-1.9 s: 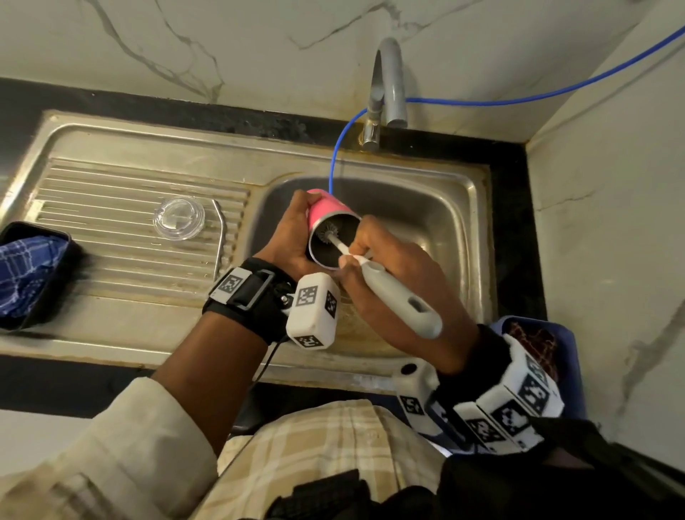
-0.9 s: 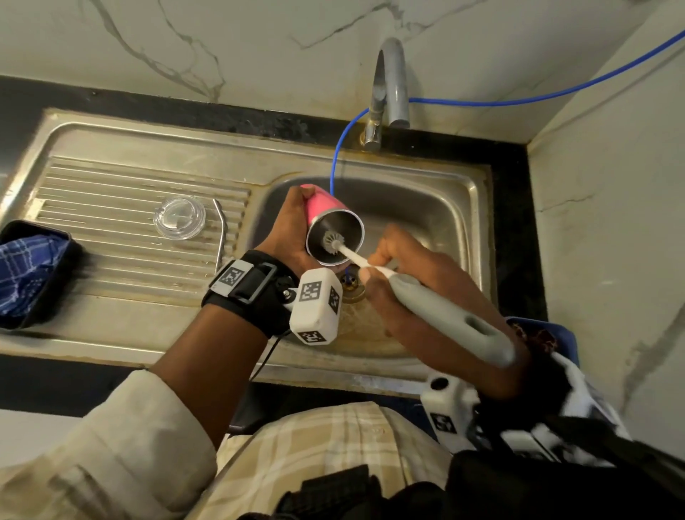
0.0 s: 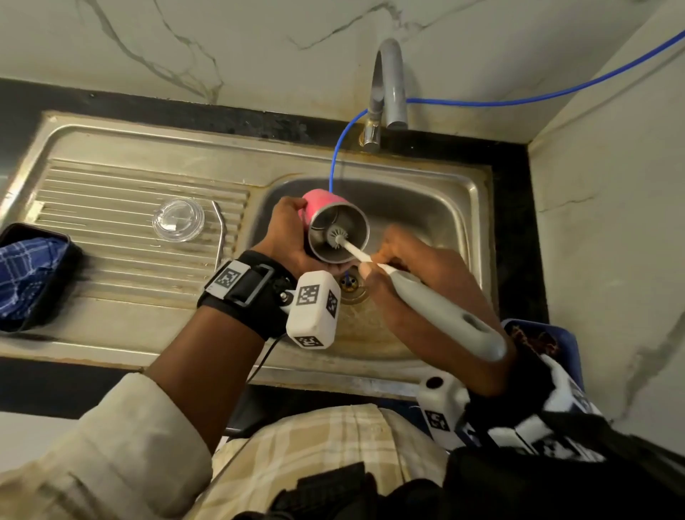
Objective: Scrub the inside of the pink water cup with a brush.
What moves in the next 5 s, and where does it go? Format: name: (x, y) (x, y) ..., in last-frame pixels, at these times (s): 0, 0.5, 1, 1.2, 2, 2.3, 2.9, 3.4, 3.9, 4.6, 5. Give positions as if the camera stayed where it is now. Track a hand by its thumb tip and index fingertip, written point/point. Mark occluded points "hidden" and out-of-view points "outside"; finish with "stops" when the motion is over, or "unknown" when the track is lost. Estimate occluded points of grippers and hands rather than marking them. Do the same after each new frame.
gray and white bottle brush: (392, 276) (389, 268) (414, 279) (402, 271) (424, 292) (391, 256) (380, 272) (389, 269) (398, 284) (378, 274) (430, 286)
left hand: (312, 196)/(343, 224) (326, 191)/(363, 224) (326, 187)/(361, 222) (324, 189)/(359, 222) (306, 190)/(345, 217) (328, 189)/(363, 221) (333, 187)/(363, 222) (332, 190)/(366, 225) (335, 187)/(366, 225) (337, 191)/(368, 222) (318, 189)/(349, 219)

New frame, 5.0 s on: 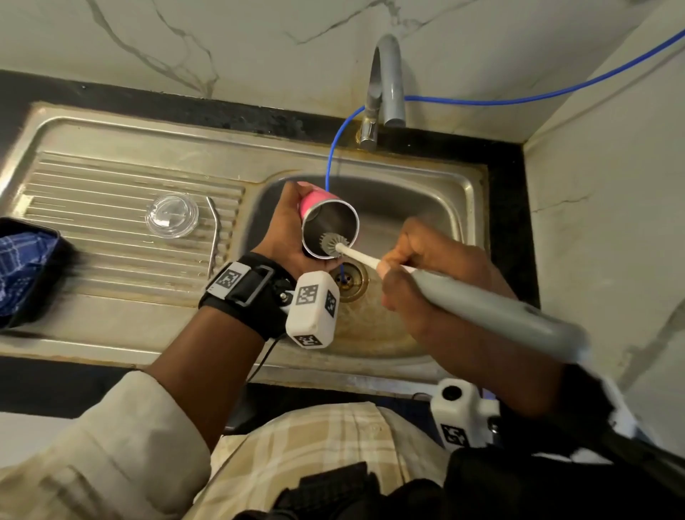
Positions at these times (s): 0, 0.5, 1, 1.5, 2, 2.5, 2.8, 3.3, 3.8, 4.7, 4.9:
pink steel-lined cup: (326, 221) (322, 224) (325, 224) (334, 225) (334, 228) (337, 227) (312, 217) (328, 222) (330, 227) (344, 232) (339, 247)
gray and white bottle brush: (426, 284) (428, 303) (416, 287) (400, 261) (446, 224) (414, 245) (420, 281) (412, 245) (406, 262) (373, 277) (399, 271)
left hand: (314, 186)/(344, 217) (308, 188)/(338, 220) (311, 190)/(343, 219) (319, 189)/(357, 217) (313, 196)/(352, 218) (320, 194)/(362, 221) (293, 189)/(334, 211) (312, 188)/(351, 212) (313, 194)/(350, 219) (330, 210)/(364, 236) (325, 215)/(356, 239)
right hand: (384, 266)/(399, 279) (382, 255)/(384, 273) (378, 269)/(392, 280) (367, 243)/(384, 255) (396, 200)/(405, 225) (371, 229)/(386, 240) (373, 258)/(390, 270) (368, 225)/(381, 240) (369, 242)/(381, 256) (337, 260)/(350, 268) (365, 254)/(374, 261)

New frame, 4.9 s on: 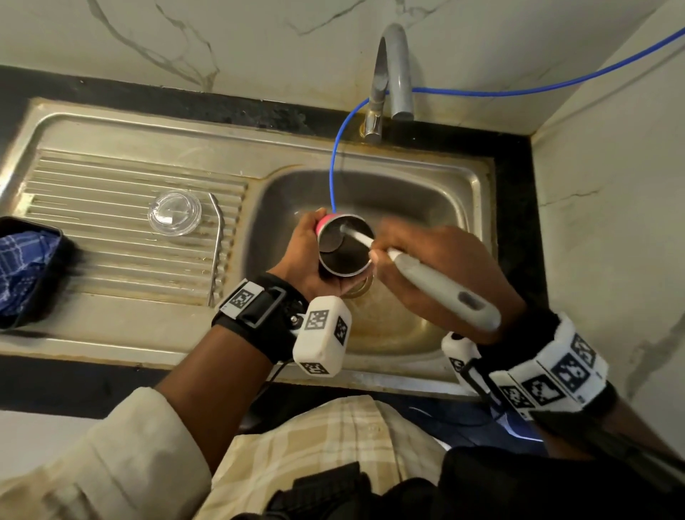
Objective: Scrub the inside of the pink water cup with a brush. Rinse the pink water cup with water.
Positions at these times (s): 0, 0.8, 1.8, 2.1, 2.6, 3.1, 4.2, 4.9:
pink steel-lined cup: (345, 243) (329, 234) (367, 229) (368, 229) (332, 220) (340, 209) (375, 181) (372, 181)
gray and white bottle brush: (410, 269) (498, 263) (529, 225) (535, 216) (529, 212) stops
metal faucet handle: (372, 125) (372, 125) (372, 125) (372, 125) (372, 125) (374, 124) (370, 111) (370, 111)
left hand: (331, 211)/(362, 236) (312, 199)/(347, 220) (366, 195)/(370, 214) (366, 196)/(368, 216) (335, 191)/(331, 221) (344, 181)/(335, 213) (377, 229)/(369, 190) (371, 216)/(377, 180)
right hand: (373, 251)/(382, 259) (460, 243)/(459, 255) (531, 236)/(529, 216) (517, 209)/(522, 200) (364, 178)/(381, 129) (368, 184)/(370, 122) (346, 173)/(382, 146) (351, 174)/(390, 146)

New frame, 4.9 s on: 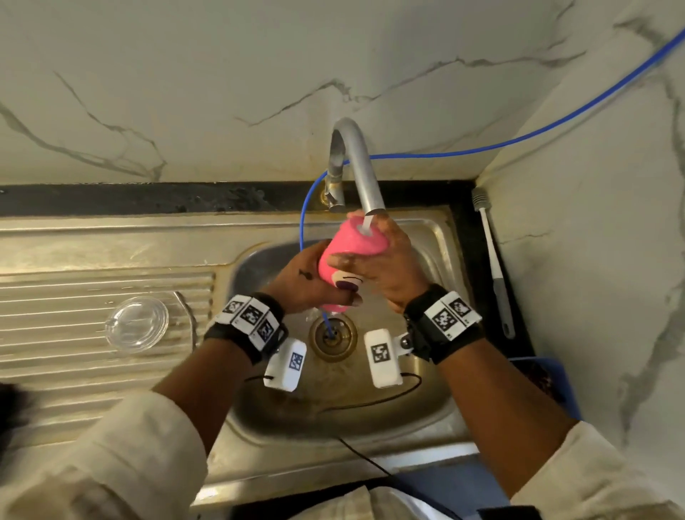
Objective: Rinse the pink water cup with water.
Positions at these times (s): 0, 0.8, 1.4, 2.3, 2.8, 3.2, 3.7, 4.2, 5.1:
pink steel-lined cup: (349, 261) (378, 257) (367, 254) (344, 257) (360, 246) (364, 253) (370, 264) (363, 269) (379, 272)
left hand: (356, 299)/(351, 255) (360, 277)/(356, 246) (360, 242)/(350, 227) (325, 237)/(331, 246) (339, 243)/(374, 265) (350, 237)/(347, 245) (377, 282)/(357, 219) (363, 270)/(357, 240) (358, 262)/(351, 241)
right hand: (328, 260)/(359, 222) (393, 227)/(399, 223) (394, 226)/(383, 236) (351, 235)/(365, 230) (332, 235)/(369, 206) (376, 249)/(393, 237) (357, 294)/(377, 229) (348, 311)/(374, 254) (352, 283)/(376, 242)

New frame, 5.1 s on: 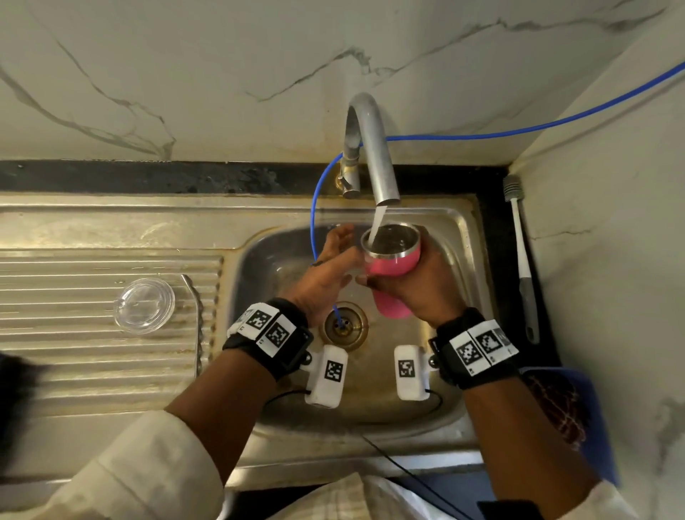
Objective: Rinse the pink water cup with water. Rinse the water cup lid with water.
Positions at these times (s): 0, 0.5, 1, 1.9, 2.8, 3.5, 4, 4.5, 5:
pink steel-lined cup: (392, 266) (366, 255) (363, 262) (371, 273) (340, 258) (162, 211) (152, 218) stops
clear round cup lid: (144, 306) (144, 306) (144, 306) (144, 306) (144, 306) (144, 306) (144, 306) (145, 303) (248, 280)
left hand: (369, 255)/(364, 230) (332, 255)/(336, 253) (315, 227)/(324, 217) (349, 211)/(354, 210) (351, 288)/(339, 223) (174, 222)/(139, 176) (158, 233)/(121, 187) (175, 321)/(142, 273) (288, 300)/(261, 247)
right hand: (362, 277)/(391, 233) (342, 275)/(372, 225) (341, 283)/(367, 233) (352, 288)/(387, 241) (386, 280)/(371, 287) (297, 254)/(293, 257) (290, 253)/(287, 257) (289, 262)/(288, 267) (313, 266)/(307, 259)

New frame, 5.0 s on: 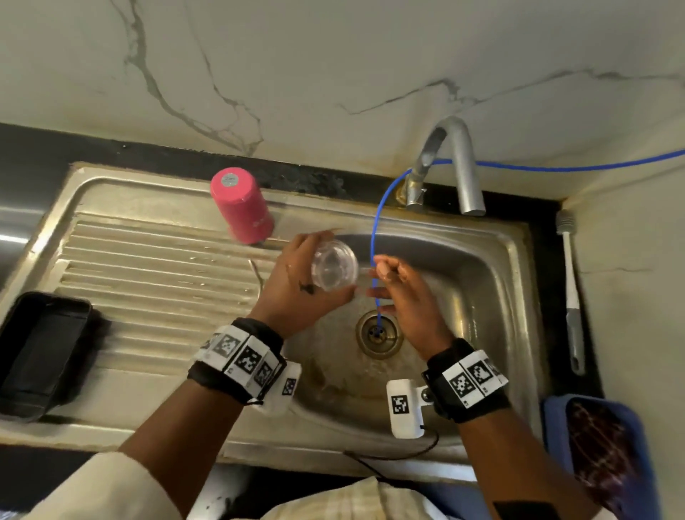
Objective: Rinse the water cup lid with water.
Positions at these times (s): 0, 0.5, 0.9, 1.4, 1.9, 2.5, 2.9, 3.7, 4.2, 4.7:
clear round cup lid: (333, 266) (445, 261) (445, 260) (439, 257) (440, 255) (431, 241) (428, 251) (438, 249) (437, 238) (435, 240)
left hand: (359, 291)/(336, 241) (435, 230)/(431, 206) (417, 188)/(419, 198) (424, 205)/(416, 226) (431, 236)/(432, 245) (394, 234)/(412, 239) (408, 238)/(413, 239) (429, 265)/(426, 249) (415, 260)/(415, 239) (413, 226)/(431, 237)
right hand: (384, 264)/(373, 259) (454, 257)/(444, 254) (457, 258)/(441, 259) (452, 254)/(435, 252) (454, 246)/(433, 243) (430, 248)/(442, 228) (436, 249)/(420, 249) (429, 238)/(440, 228) (424, 245)/(456, 223) (425, 239)/(441, 220)

